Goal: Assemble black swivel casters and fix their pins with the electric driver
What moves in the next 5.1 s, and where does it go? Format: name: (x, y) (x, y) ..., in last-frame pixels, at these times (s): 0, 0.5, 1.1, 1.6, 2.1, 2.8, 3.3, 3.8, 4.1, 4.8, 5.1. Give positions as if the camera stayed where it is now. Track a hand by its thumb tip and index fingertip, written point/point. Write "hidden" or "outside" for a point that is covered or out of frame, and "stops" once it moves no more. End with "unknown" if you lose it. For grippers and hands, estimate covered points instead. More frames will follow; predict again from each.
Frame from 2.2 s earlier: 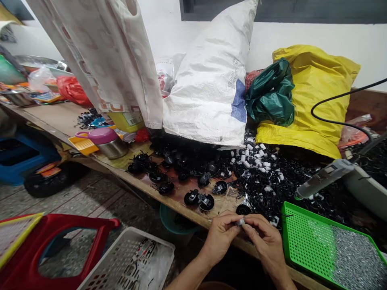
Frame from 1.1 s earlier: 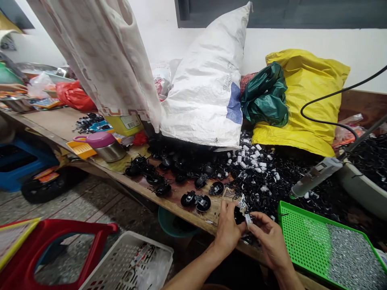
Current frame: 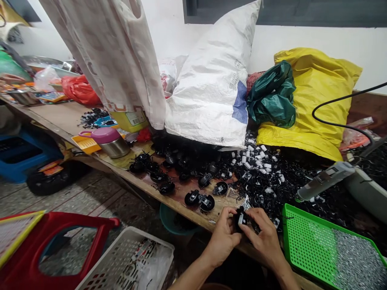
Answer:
black round caster: (238, 221) (237, 225) (236, 223) (240, 223) (239, 223) (242, 230) (237, 218) (241, 226) (238, 224) (228, 226) (227, 227)
left hand: (243, 240)/(237, 215) (244, 231)/(242, 221) (239, 218)/(236, 209) (242, 219)/(239, 211) (241, 219)/(238, 209) (244, 227)/(242, 216) (239, 216)/(235, 208) (243, 223)/(242, 211) (239, 223)/(238, 210) (230, 220)/(229, 212) (228, 222)/(227, 212)
right hand: (246, 224)/(244, 214) (245, 232)/(239, 223) (272, 219)/(267, 216) (272, 219)/(260, 212) (273, 202)/(266, 198) (277, 229)/(270, 223) (275, 217)/(273, 218) (265, 208)/(260, 212) (274, 201)/(271, 202) (239, 208)/(232, 205) (239, 207)/(234, 208)

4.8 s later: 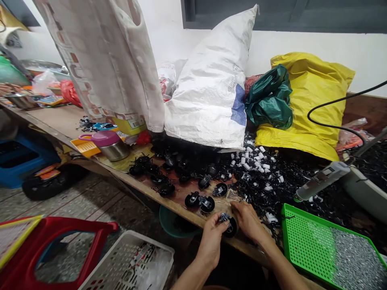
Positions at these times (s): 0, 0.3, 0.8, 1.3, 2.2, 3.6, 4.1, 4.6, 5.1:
black round caster: (229, 226) (227, 228) (234, 222) (241, 230) (237, 225) (245, 234) (248, 237) (250, 239) (248, 243)
left hand: (230, 221)/(229, 213) (229, 223)/(227, 213) (236, 220)/(234, 209) (244, 234)/(244, 221) (241, 225)/(239, 217) (247, 232)/(245, 221) (250, 240)/(248, 227) (253, 246)/(253, 233) (254, 254)/(261, 247)
right hand: (239, 209)/(232, 207) (239, 208)/(235, 210) (243, 214)/(241, 211) (241, 237)/(238, 227) (245, 214)/(238, 211) (254, 217)/(256, 215) (254, 231)/(249, 227) (257, 236)/(255, 241) (255, 241)/(259, 244)

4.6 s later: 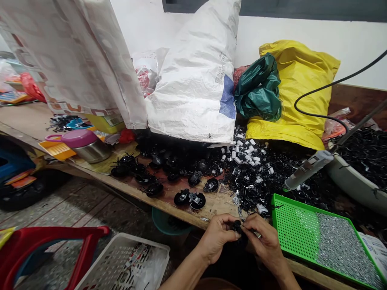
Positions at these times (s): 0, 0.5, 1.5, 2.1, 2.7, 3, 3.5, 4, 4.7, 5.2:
black round caster: (239, 233) (237, 237) (237, 220) (230, 212) (234, 220) (235, 223) (235, 230) (228, 213) stops
left hand: (243, 240)/(243, 226) (243, 247)/(250, 239) (240, 216)/(238, 207) (233, 210)/(230, 204) (235, 218)/(233, 208) (235, 222)/(236, 212) (236, 228)/(238, 219) (232, 212)/(232, 202) stops
right hand: (246, 229)/(244, 234) (244, 234)/(248, 236) (263, 187)/(260, 187) (245, 226)/(237, 213) (250, 226)/(239, 218) (252, 230)/(239, 222) (245, 237)/(235, 234) (259, 188)/(253, 185) (259, 166)/(261, 162) (267, 171)/(262, 165)

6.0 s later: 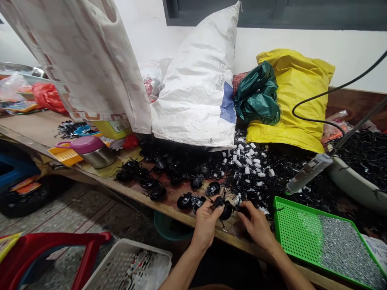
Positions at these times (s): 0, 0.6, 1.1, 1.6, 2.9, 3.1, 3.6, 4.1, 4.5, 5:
black round caster: (224, 209) (223, 214) (221, 211) (229, 218) (233, 225) (227, 224) (230, 234) (239, 265) (233, 255) (222, 206)
black round caster: (213, 189) (213, 189) (213, 189) (213, 189) (213, 189) (213, 189) (213, 189) (213, 189) (216, 197) (232, 215)
left hand: (224, 207)/(222, 197) (225, 209)/(223, 200) (222, 206)/(220, 199) (232, 213)/(230, 203) (241, 230)/(244, 215) (235, 231)/(239, 214) (234, 245)/(237, 232) outside/(254, 263) (240, 273)/(244, 247) (217, 192)/(218, 182)
right hand: (240, 212)/(238, 209) (236, 221)/(233, 217) (236, 233)/(227, 220) (247, 216)/(248, 201) (240, 218)/(240, 210) (234, 216)/(232, 212) (238, 215)/(236, 214) (226, 198)/(219, 191) (221, 202)/(216, 196) (239, 221)/(233, 214)

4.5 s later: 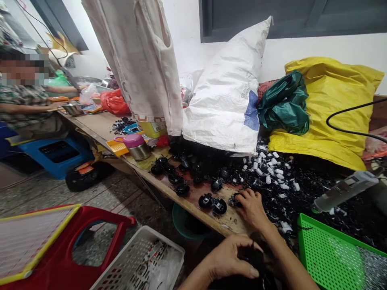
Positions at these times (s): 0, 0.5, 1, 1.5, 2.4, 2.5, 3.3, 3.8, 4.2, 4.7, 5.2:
black round caster: (254, 262) (242, 211) (236, 185) (235, 188) stops
black round caster: (235, 201) (251, 222) (252, 220) (252, 219) (237, 231) (238, 230) (246, 228) (249, 232) (250, 232) (251, 234) (248, 236)
left hand: (262, 282)/(265, 257) (236, 196)/(238, 186) (238, 188)/(236, 185) (256, 224)/(252, 213) (240, 228)/(239, 217) (240, 228)/(239, 217) (249, 226)/(247, 215) (253, 236)/(253, 223) (256, 238)/(252, 223) (257, 235)/(257, 226) (251, 237)/(252, 228)
right hand: (240, 207)/(235, 200) (258, 230)/(252, 222) (258, 227)/(253, 220) (255, 227)/(257, 217) (259, 224)/(251, 225) (261, 222)/(253, 221) (269, 217)/(266, 211) (251, 241)/(247, 231) (248, 242)/(248, 228) (259, 237)/(250, 228) (266, 193)/(261, 196)

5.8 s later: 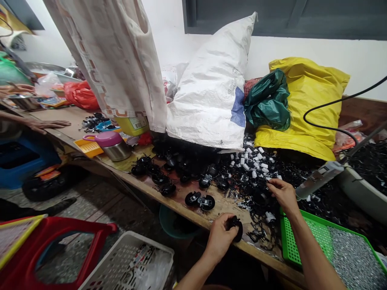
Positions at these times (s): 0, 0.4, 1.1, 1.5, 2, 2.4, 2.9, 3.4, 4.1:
black round caster: (235, 229) (235, 228) (235, 233) (237, 234) (237, 243) (237, 248) (235, 248) (238, 245) (236, 227)
left hand: (237, 229)/(238, 220) (238, 227)/(237, 218) (239, 232)/(238, 224) (241, 233)/(239, 224) (243, 247)/(240, 236) (241, 248)/(241, 236) (237, 248)/(235, 235) (243, 245)/(239, 232) (237, 225)/(233, 216)
right hand: (267, 183)/(267, 182) (270, 184)/(271, 184) (239, 220)/(241, 226) (242, 224)/(241, 227) (242, 233)/(244, 237) (243, 231)/(245, 222) (265, 216)/(263, 211) (279, 210)/(281, 207) (269, 212)/(266, 202)

